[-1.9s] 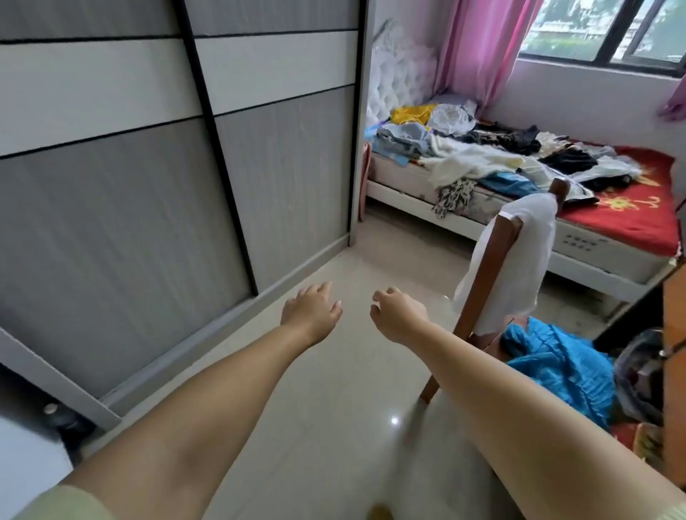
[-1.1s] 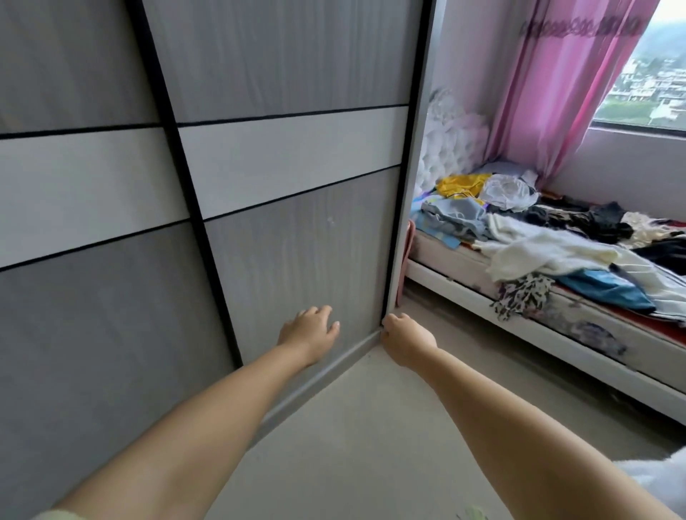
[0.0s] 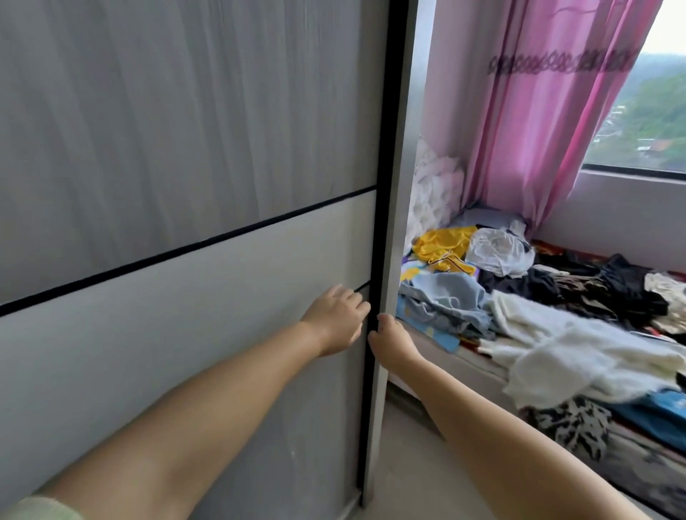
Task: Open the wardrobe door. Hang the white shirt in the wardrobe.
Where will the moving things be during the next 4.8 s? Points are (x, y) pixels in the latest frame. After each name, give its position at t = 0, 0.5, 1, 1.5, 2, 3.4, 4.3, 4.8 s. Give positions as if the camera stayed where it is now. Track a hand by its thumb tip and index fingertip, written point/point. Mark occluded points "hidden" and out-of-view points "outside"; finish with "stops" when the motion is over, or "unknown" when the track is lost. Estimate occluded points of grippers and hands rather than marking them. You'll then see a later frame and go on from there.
grey sliding wardrobe door with white stripe: (214, 289) (243, 247) (229, 271) (69, 324) outside outside stops
left hand: (359, 318)/(359, 303) (370, 261)/(373, 250) (354, 268)/(364, 251) (275, 306)/(284, 293) (138, 392)/(141, 387) outside outside unknown
right hand: (374, 330)/(380, 314) (350, 284)/(366, 276) (351, 288)/(356, 277) (281, 329)/(285, 316) (144, 427)/(153, 437) outside outside unknown

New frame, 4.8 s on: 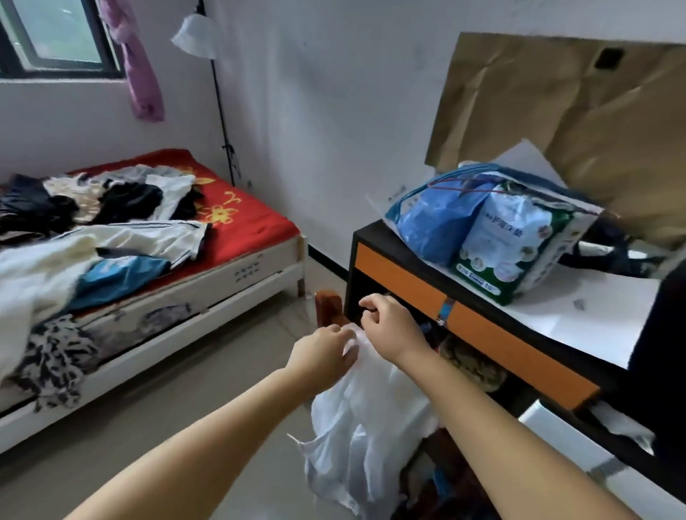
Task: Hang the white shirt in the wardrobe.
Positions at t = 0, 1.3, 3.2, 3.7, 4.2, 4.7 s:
white shirt: (364, 423) (80, 508) outside outside outside outside
left hand: (359, 341)/(356, 331) outside unknown
right hand: (368, 311)/(361, 303) (72, 473)/(48, 480) outside outside outside unknown

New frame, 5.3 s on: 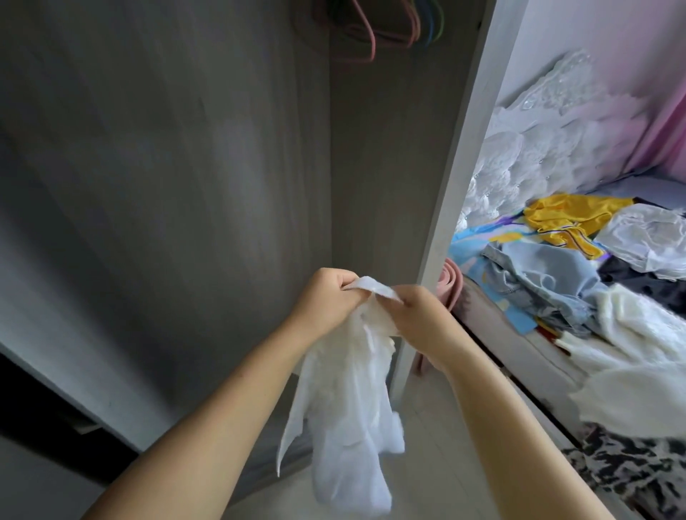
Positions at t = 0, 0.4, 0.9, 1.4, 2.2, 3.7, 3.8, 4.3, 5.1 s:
white shirt: (348, 397) (354, 386) (351, 379) (370, 359) (353, 358) outside outside (48, 363) (226, 349)
lime green hanger: hidden outside outside outside outside outside outside (151, 227) (278, 310)
left hand: (370, 288)/(349, 301) (316, 327)/(312, 338) (294, 264)/(278, 287) (323, 317)/(324, 282) (276, 316)/(263, 330) outside outside (33, 239)/outside (231, 275)/(240, 264)
right hand: (372, 294)/(375, 317) (422, 248)/(413, 259) (473, 249)/(466, 263) (490, 241)/(472, 213) (465, 200)/(443, 178) outside outside (169, 191)/(156, 205) (272, 286)/(255, 306)

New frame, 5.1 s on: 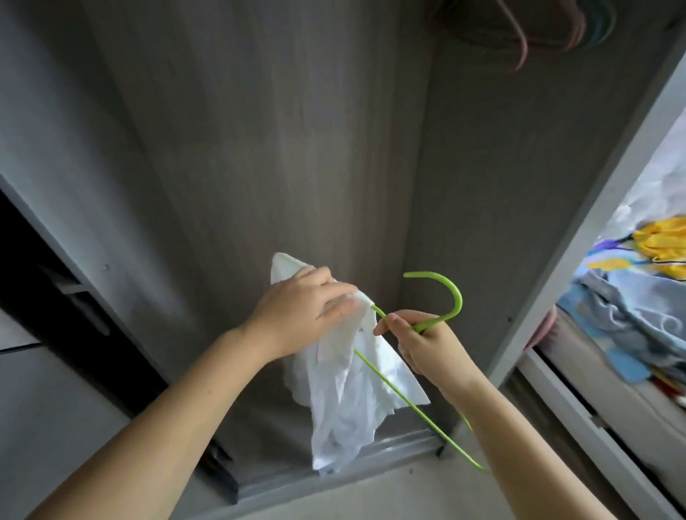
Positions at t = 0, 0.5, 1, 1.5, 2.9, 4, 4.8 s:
white shirt: (343, 375) (354, 403) (356, 417) (371, 405) (373, 338) (253, 224) (106, 137)
lime green hanger: (402, 343) (430, 371) (396, 367) (396, 327) (344, 192) outside outside
left hand: (354, 299)/(358, 286) (384, 302)/(388, 311) (349, 312)/(354, 317) (331, 302)/(321, 317) (290, 194)/(302, 175) (186, 105)/(161, 79) (73, 121)/(86, 129)
right hand: (390, 313)/(375, 334) (376, 373)/(372, 370) (441, 351)/(445, 366) (507, 334)/(500, 340) (454, 220)/(457, 239) (287, 55)/(310, 98) outside

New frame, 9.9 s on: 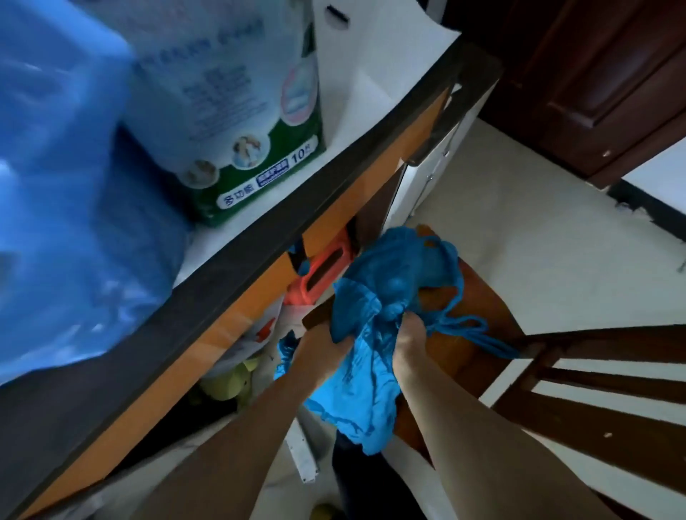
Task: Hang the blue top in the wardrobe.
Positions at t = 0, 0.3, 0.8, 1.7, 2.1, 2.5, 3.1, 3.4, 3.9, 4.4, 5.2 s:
blue sleeveless top: (375, 338) (304, 468) outside hidden hidden hidden hidden hidden hidden hidden hidden
left hand: (355, 332)/(342, 338) (265, 416)/(295, 425) outside unknown
right hand: (399, 310)/(384, 306) (368, 381)/(329, 383) outside unknown

